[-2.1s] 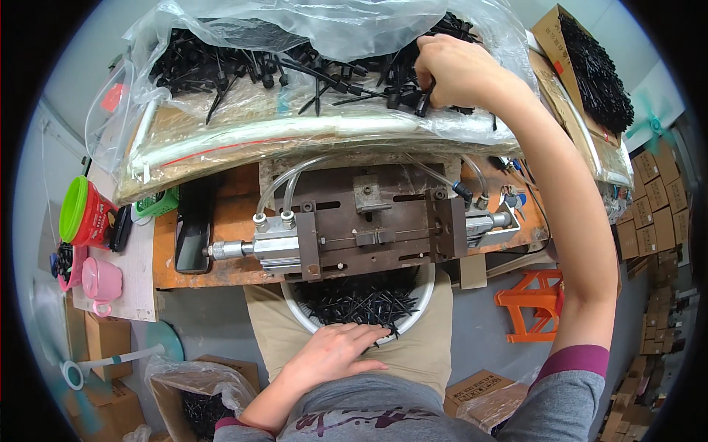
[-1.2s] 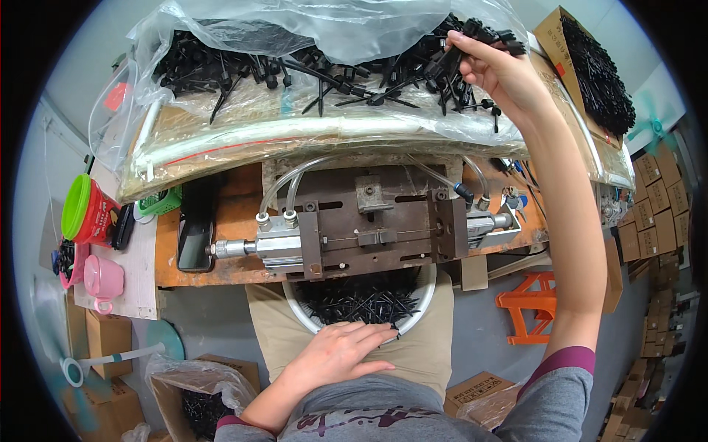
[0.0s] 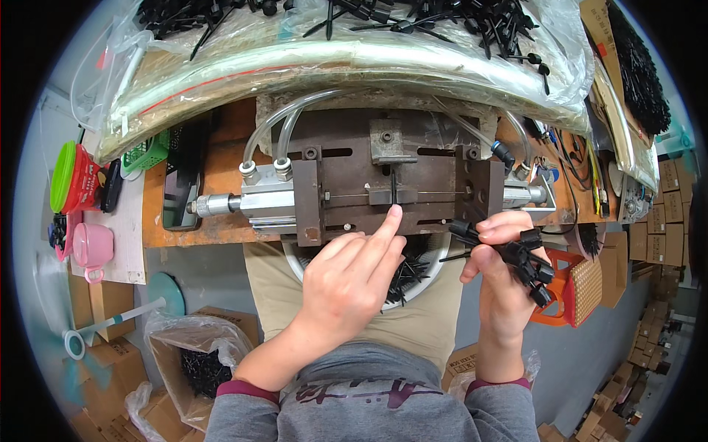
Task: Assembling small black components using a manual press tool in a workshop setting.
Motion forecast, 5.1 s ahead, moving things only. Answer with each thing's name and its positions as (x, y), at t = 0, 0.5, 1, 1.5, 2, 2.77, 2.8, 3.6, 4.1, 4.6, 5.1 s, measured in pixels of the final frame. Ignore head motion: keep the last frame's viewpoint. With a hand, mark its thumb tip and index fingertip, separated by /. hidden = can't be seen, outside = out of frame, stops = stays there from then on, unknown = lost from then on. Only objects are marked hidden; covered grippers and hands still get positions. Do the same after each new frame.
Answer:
bunch of black plastic stems: (513, 254) (492, 284) (442, 297) (509, 247) (514, 249) (516, 242) (522, 242) (510, 304) (473, 314) (491, 301) (452, 310)
black plastic stem with cap: hidden hidden (423, 301) (430, 295) (393, 187) (393, 225) (393, 225) hidden hidden hidden hidden
black plastic stem with cap: hidden hidden hidden hidden hidden (436, 299) (422, 305) (397, 186) hidden hidden hidden
black plastic stem with cap: hidden hidden hidden hidden hidden hidden hidden hidden (412, 235) (395, 185) (394, 225)
left hand: (393, 259)/(396, 241) (396, 258)/(398, 237) (414, 326)/(424, 292) (406, 348)/(416, 321) (390, 257)/(394, 236) (413, 336)/(420, 310) (413, 341)/(418, 315) (392, 259)/(396, 235) (404, 297)/(413, 269) (389, 258)/(393, 236) (411, 293)/(419, 263)
right hand: (471, 252)/(479, 236) (462, 255)/(476, 245) (423, 289)/(423, 262) (491, 246)/(489, 233) (513, 240)/(499, 234) (497, 241)/(484, 240) (507, 236)/(495, 234) (462, 268)/(491, 258) (448, 265)/(464, 244) (465, 276)/(495, 269) (432, 286)/(434, 252)

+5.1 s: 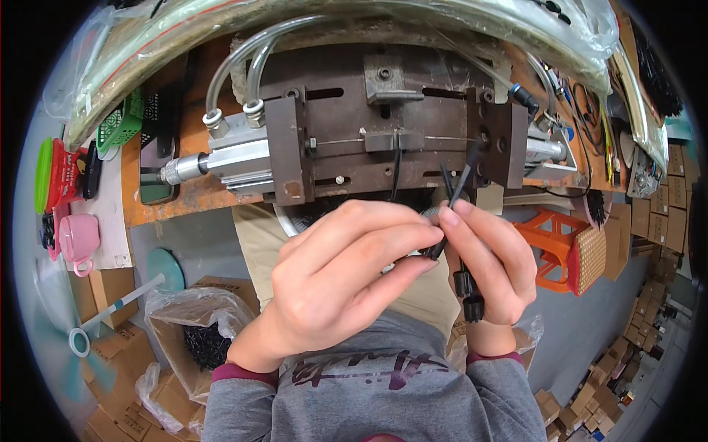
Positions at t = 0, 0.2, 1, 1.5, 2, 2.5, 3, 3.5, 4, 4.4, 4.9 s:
bunch of black plastic stems: (467, 282) (477, 277) (482, 273) hidden hidden hidden hidden hidden hidden hidden hidden
black plastic stem with cap: (454, 201) (413, 182) (395, 139) hidden hidden hidden hidden hidden hidden hidden hidden
black plastic stem with cap: hidden hidden hidden (392, 161) (395, 135) hidden hidden hidden hidden hidden hidden
black plastic stem with cap: hidden hidden hidden (517, 259) (481, 204) (396, 135) (397, 158) hidden hidden hidden hidden
left hand: (418, 260)/(430, 224) (406, 256)/(411, 213) (405, 232)/(405, 199) (399, 232)/(396, 207) (397, 213)/(397, 193) (370, 292)/(372, 275) (347, 253)/(343, 215) (289, 201)/(269, 189) (286, 205)/(267, 179) (290, 213)/(269, 185) (293, 216)/(263, 193)
right hand: (443, 251)/(447, 211) (452, 230)/(455, 193) (459, 230)/(479, 219) (429, 302)/(516, 203) (435, 262)/(471, 224) (409, 216)/(407, 200) (404, 233)/(429, 188) (396, 264)/(415, 219) (362, 209)/(392, 166) (388, 237)/(413, 186) (506, 143)/(520, 130)

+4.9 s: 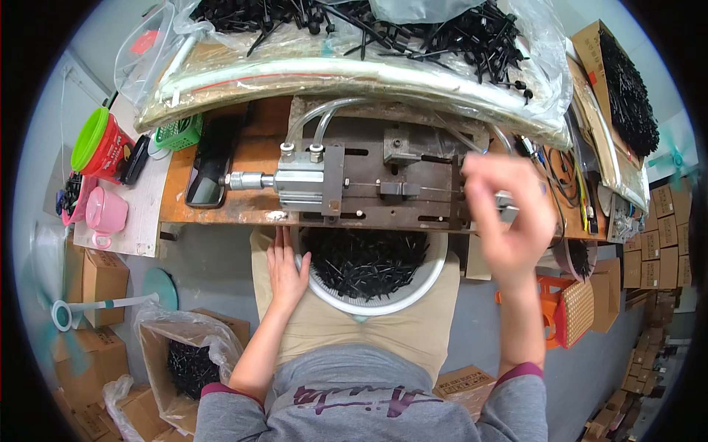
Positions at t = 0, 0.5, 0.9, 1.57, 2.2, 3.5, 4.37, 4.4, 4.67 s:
bunch of black plastic stems: hidden (418, 57) (514, 35) (448, 245) (482, 246) hidden hidden hidden hidden
black plastic stem with cap: hidden hidden hidden (409, 223) (400, 183) hidden hidden hidden hidden
black plastic stem with cap: hidden hidden hidden hidden hidden (455, 220) (403, 197) (407, 195) hidden
bunch of black plastic stems: hidden hidden hidden hidden hidden hidden (418, 72) (431, 100) (439, 244)
left hand: (305, 256)/(284, 230) (305, 256)/(283, 231) (325, 291)/(318, 259) (404, 268)/(406, 244) (399, 243)/(400, 226) (411, 248)/(410, 218) (375, 80)/(394, 61) (386, 103)/(410, 84) (394, 228)/(422, 207)
right hand: (469, 181)/(474, 171) (444, 64)/(431, 51) (498, 51)/(497, 35) (430, 261)/(425, 248) (459, 255)/(455, 248) (436, 259)/(450, 237) (410, 238)/(413, 215) (417, 234)/(418, 208) (466, 250)/(434, 215)

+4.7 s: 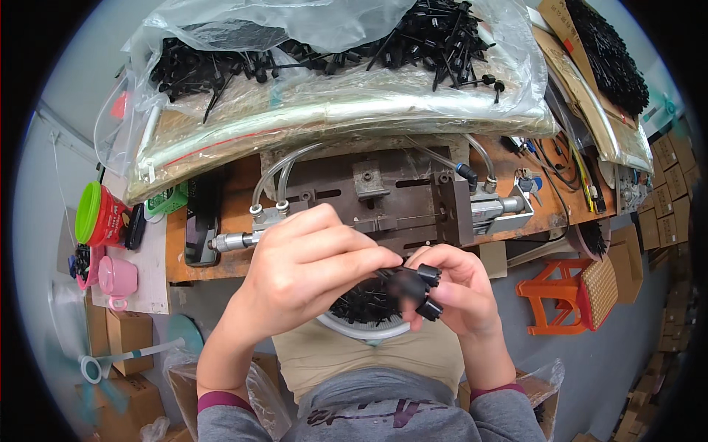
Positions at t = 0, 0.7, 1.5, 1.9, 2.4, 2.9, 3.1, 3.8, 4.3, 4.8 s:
bunch of black plastic stems: (412, 285) (362, 302) hidden hidden hidden hidden hidden hidden hidden hidden
black plastic stem with cap: hidden hidden (395, 250) (375, 218) (380, 251) hidden hidden hidden hidden hidden
black plastic stem with cap: hidden hidden (353, 314) (314, 319) (310, 281) (363, 223) (365, 222) (364, 218) (375, 230) hidden
bunch of black plastic stems: hidden hidden hidden hidden hidden hidden hidden hidden (459, 11) (423, 244)
left hand: (365, 276)/(387, 253) (323, 287)/(343, 266) (322, 293)/(337, 259) (306, 289)/(319, 266) (358, 319)/(336, 290) (374, 288)/(375, 267) (375, 274)/(372, 261) (369, 265)/(367, 255) (382, 295)/(376, 278) (379, 292)/(386, 263)
right hand: (442, 286)/(405, 255) (384, 278)/(382, 262) (400, 293)/(403, 272) (395, 275)/(391, 263) (488, 67)/(468, 41) (448, 78)/(419, 60) (414, 81)/(403, 69) (403, 63)/(395, 57) (440, 7)/(447, 22) (400, 247)/(394, 259)

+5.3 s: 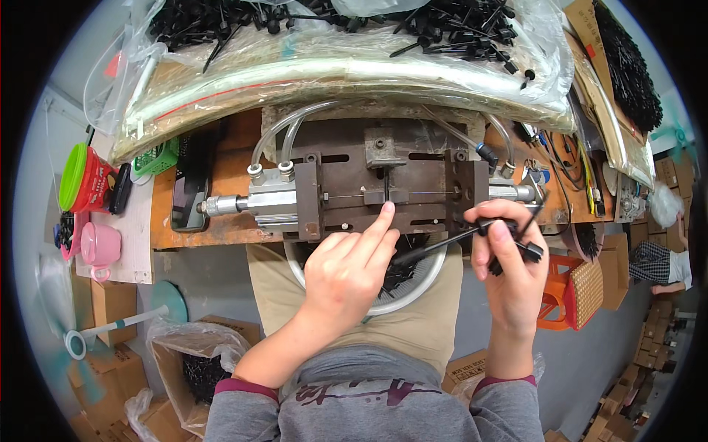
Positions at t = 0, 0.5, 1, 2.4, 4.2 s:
bunch of black plastic stems: (492, 238) (484, 300) (492, 269) (454, 274) (468, 285)
black plastic stem with cap: (387, 190) (387, 205) hidden hidden hidden
left hand: (385, 255)/(388, 236) (420, 284)/(419, 242) (398, 278)/(397, 249) (382, 277)/(396, 249) (411, 297)/(408, 265)
right hand: (498, 225)/(483, 206) (450, 274)/(465, 260) (482, 266)/(485, 247) (441, 264)/(434, 226) (427, 254)/(449, 225)

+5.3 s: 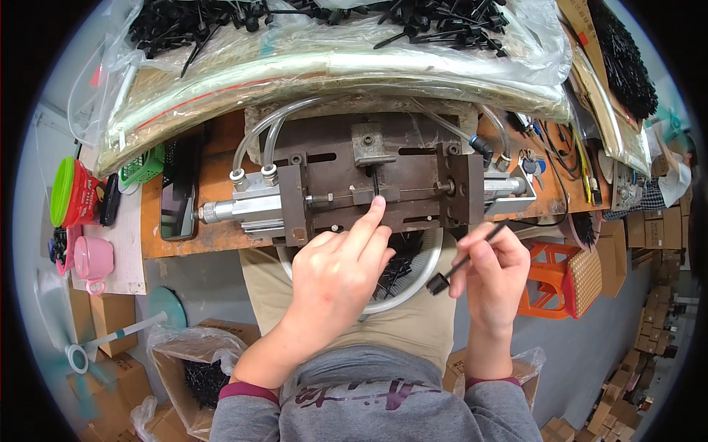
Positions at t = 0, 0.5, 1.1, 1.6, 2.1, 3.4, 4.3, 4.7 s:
black plastic stem with cap: (465, 260) (374, 211) (378, 183) (377, 192) hidden hidden hidden hidden
bunch of black plastic stems: hidden hidden (440, 35) (446, 33) (473, 4) (463, 239) (488, 215) (480, 232)
black plastic stem with cap: hidden hidden hidden hidden hidden hidden (380, 218) (379, 185)
left hand: (384, 257)/(385, 233) (382, 268)/(379, 246) (385, 251)/(380, 236) (386, 265)/(380, 248) (391, 311)/(392, 272) (376, 256)/(379, 234) (384, 287)/(383, 264) (381, 254)/(381, 235)
right hand: (472, 244)/(463, 248) (508, 32)/(510, 11) (468, 45)/(442, 11) (473, 49)/(447, 14) (462, 4)/(466, 1) (462, 224)/(464, 213) (499, 197)/(495, 188) (496, 209)/(486, 209)

